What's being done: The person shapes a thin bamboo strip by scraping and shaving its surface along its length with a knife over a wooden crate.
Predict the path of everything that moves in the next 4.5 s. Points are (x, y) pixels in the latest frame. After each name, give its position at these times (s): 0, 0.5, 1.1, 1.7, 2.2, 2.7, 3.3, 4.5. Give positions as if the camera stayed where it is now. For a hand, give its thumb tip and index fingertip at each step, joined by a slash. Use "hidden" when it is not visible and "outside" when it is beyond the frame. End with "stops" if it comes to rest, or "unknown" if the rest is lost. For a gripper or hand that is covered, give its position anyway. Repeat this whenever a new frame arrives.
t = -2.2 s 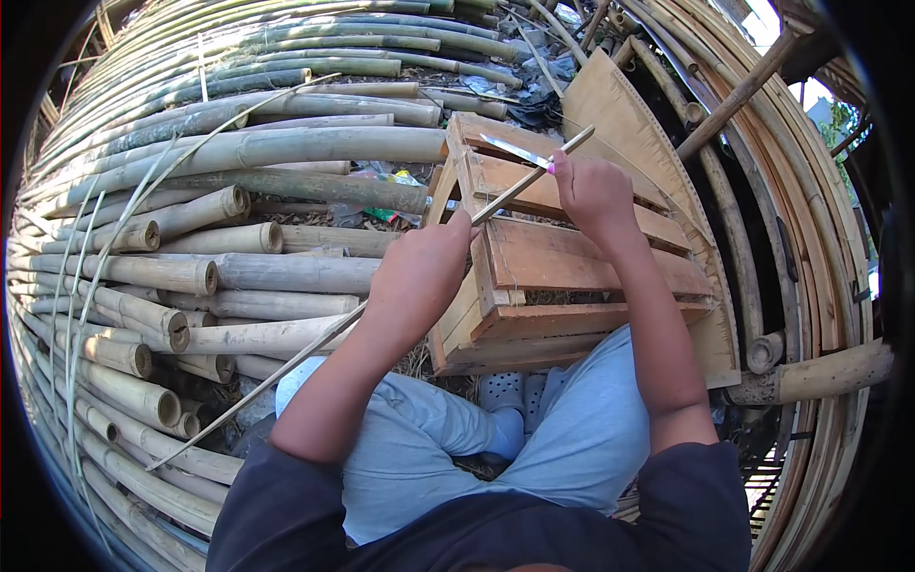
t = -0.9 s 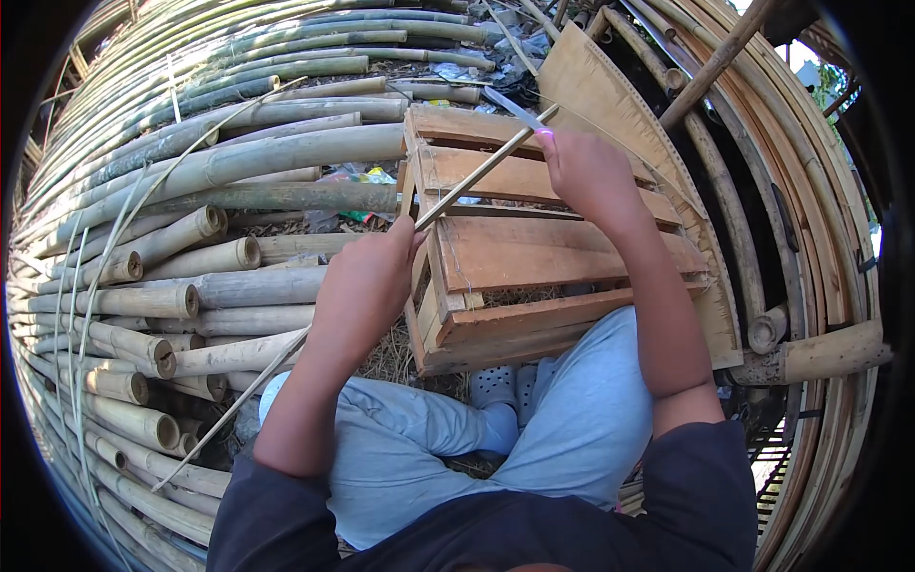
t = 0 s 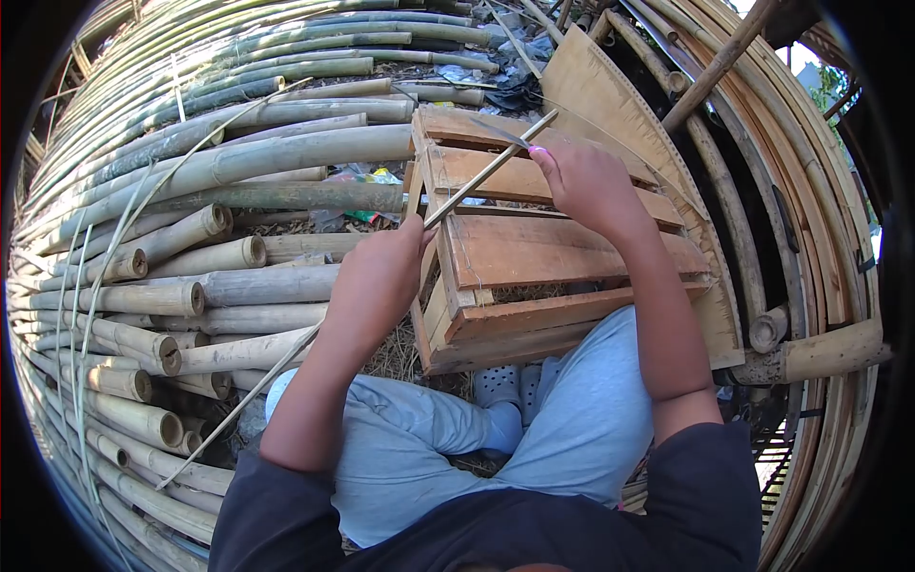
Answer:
thin bamboo strip: (432, 220) (431, 221) (432, 221) (417, 234) (424, 219) stops
knife with pink handle: (528, 146) (533, 138) (572, 121) (534, 136) (606, 105) (603, 107) (603, 100) (597, 107)
left hand: (425, 235)/(406, 244) (424, 236)/(405, 243) (425, 237)/(406, 245) (415, 244)/(400, 241) (420, 229)/(402, 240) (423, 229)/(404, 237) (433, 221)/(417, 225) (426, 230)/(407, 235)
right hand: (542, 142)/(560, 161) (534, 145)/(554, 163) (572, 133)/(577, 135) (541, 143)/(535, 133) (591, 117)/(600, 123) (606, 101)/(609, 119) (596, 99)/(600, 109) (594, 106)/(596, 111)

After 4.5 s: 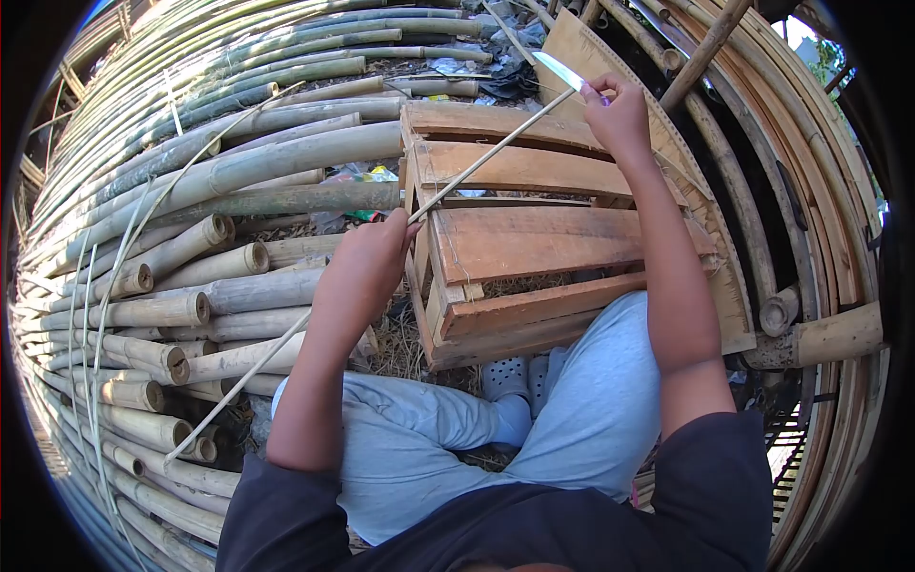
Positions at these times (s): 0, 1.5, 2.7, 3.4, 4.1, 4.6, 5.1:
knife with pink handle: (586, 89) (551, 102) (530, 106) (538, 115) (505, 137) (546, 105) (492, 143)
right hand: (582, 88)/(585, 93) (558, 96)/(563, 103) (528, 109)/(537, 114) (534, 114)/(541, 121) (517, 134)/(524, 141) (533, 116)/(539, 118) (512, 140)/(516, 142)

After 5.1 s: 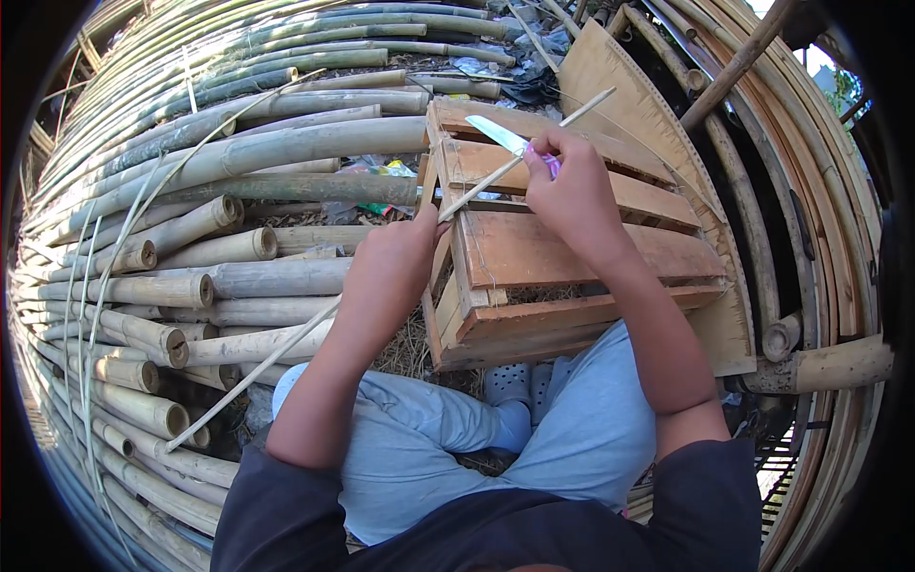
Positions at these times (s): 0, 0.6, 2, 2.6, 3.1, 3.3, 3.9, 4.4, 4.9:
thin bamboo strip: (446, 213) (445, 215) (444, 214) (447, 216) (440, 208) (443, 205) (447, 213) (419, 209) (390, 223)
knife with pink handle: (525, 149) (506, 166) (482, 176) (575, 114) (563, 113) (552, 116) (581, 130) (556, 141) (529, 150)
left hand: (441, 226)/(421, 233) (442, 227)/(421, 234) (440, 226)/(419, 234) (440, 226)/(430, 221) (436, 218)/(421, 229) (440, 214)/(434, 222) (443, 224)/(424, 227) (414, 219)/(390, 231) (386, 230)/(368, 247)
right hand: (546, 148)/(549, 150) (524, 163)/(529, 166) (487, 182)/(501, 174) (581, 124)/(575, 109) (561, 122)/(566, 97) (555, 124)/(564, 91) (583, 137)/(575, 116) (564, 145)/(556, 130) (538, 154)/(529, 134)

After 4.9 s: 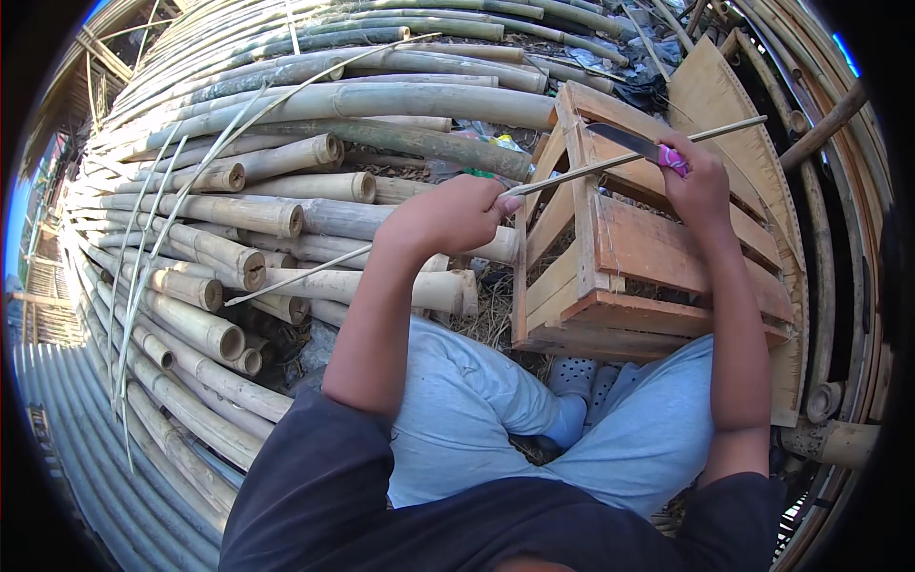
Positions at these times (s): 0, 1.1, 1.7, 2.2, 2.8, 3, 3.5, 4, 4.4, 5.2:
thin bamboo strip: (519, 190) (542, 188) (547, 187) (536, 186) (553, 188) (555, 186) (567, 182) (531, 182) (518, 206) (494, 216)
knife with pink handle: (658, 153) (677, 157) (684, 156) (673, 163) (688, 159) (690, 158) (699, 153) (670, 165) (666, 172) (658, 184)
left hand: (518, 195)/(493, 209) (541, 197)/(508, 213) (542, 198)/(512, 211) (530, 195)/(499, 211) (546, 202)/(516, 214) (549, 200)/(518, 210) (552, 204)/(520, 211) (528, 192)/(500, 200) (516, 221)/(487, 234) (496, 235)/(464, 242)
right hand: (665, 159)/(660, 138) (680, 161)/(676, 144) (687, 160)/(683, 143) (678, 168)/(674, 150) (692, 165)/(688, 148) (694, 163)/(689, 145) (703, 164)/(697, 140) (679, 170)/(675, 154) (673, 173)/(667, 157) (664, 182)/(658, 167)

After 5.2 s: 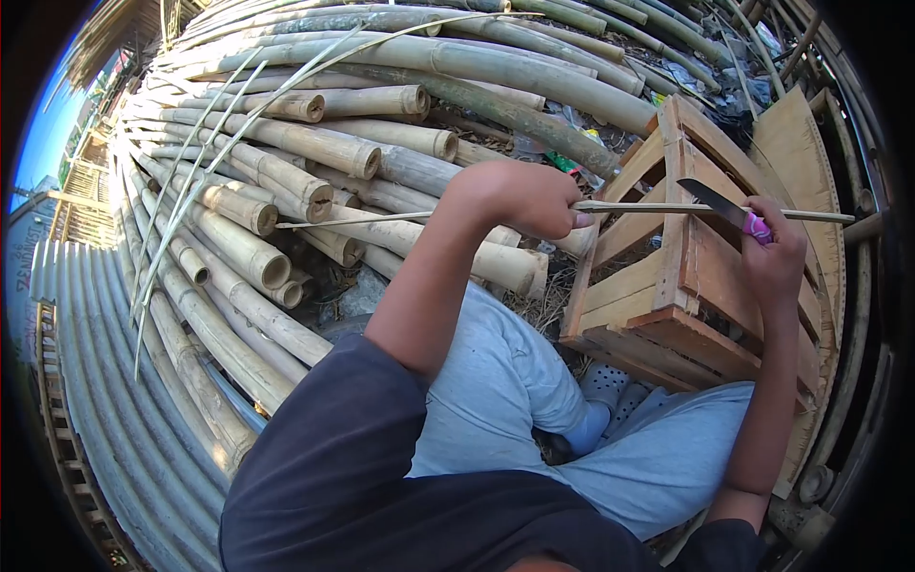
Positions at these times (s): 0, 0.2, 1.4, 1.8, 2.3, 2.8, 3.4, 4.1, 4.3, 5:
thin bamboo strip: (589, 206) (611, 204) (670, 206) (665, 205) (665, 210) (677, 225) (676, 223) (678, 225) (678, 224) (710, 253)
knife with pink handle: (745, 220) (726, 216) (800, 188) (748, 192) (822, 186) (840, 210) (841, 204) (827, 205) (802, 209) (809, 213)
left hand: (588, 225)/(553, 224) (607, 215)/(579, 209) (665, 214)/(648, 212) (661, 210)/(643, 207) (663, 219)/(648, 206) (673, 236)/(661, 226) (667, 232)/(664, 214) (672, 233)/(664, 218) (671, 234)/(661, 221) (706, 268)/(680, 261)
right hand: (750, 221)/(749, 204) (733, 217)/(734, 200) (793, 184)/(781, 220) (765, 184)/(754, 217) (817, 177)/(806, 222) (844, 207)/(832, 238) (833, 198)/(823, 231) (820, 204)/(810, 234) (812, 207)/(801, 238) (805, 212)/(800, 240)

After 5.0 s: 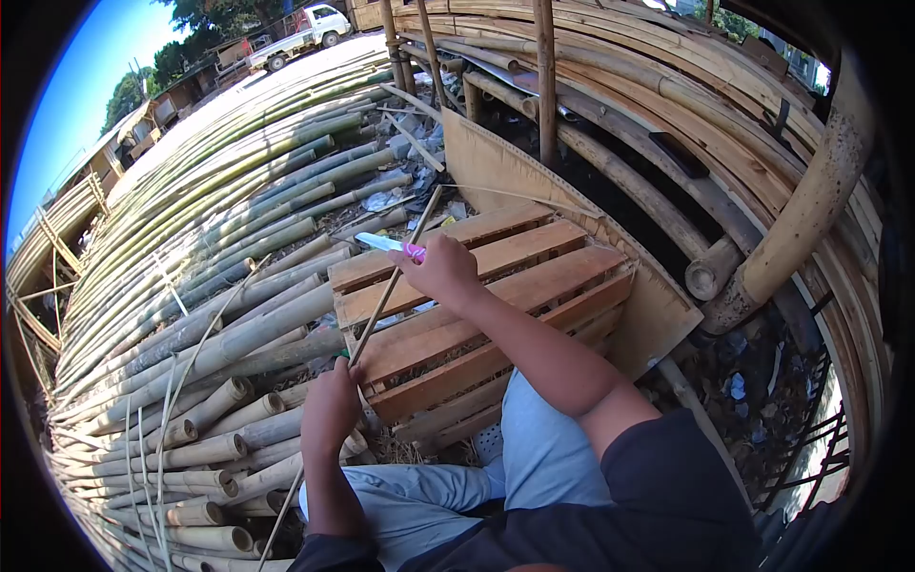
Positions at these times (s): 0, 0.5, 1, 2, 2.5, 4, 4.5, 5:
thin bamboo strip: (355, 359) (360, 345) (372, 349) (369, 358) (371, 359) (363, 349) stops
knife with pink handle: (405, 249) (404, 247) (401, 294) (412, 272) (419, 259) (418, 263) (411, 274) (410, 272)
left hand: (356, 369)/(346, 379) (358, 356)/(350, 363) (369, 360)/(355, 363) (367, 376)/(355, 373) (364, 373)/(355, 375) (349, 360)/(343, 365) (353, 358)/(345, 357) (352, 357)/(345, 357)
right hand: (393, 258)/(425, 263) (400, 274)/(411, 239) (414, 311)/(409, 288) (419, 286)/(420, 270) (420, 256)/(431, 254) (416, 263)/(425, 264) (412, 266)/(423, 269) (409, 272)/(419, 274)

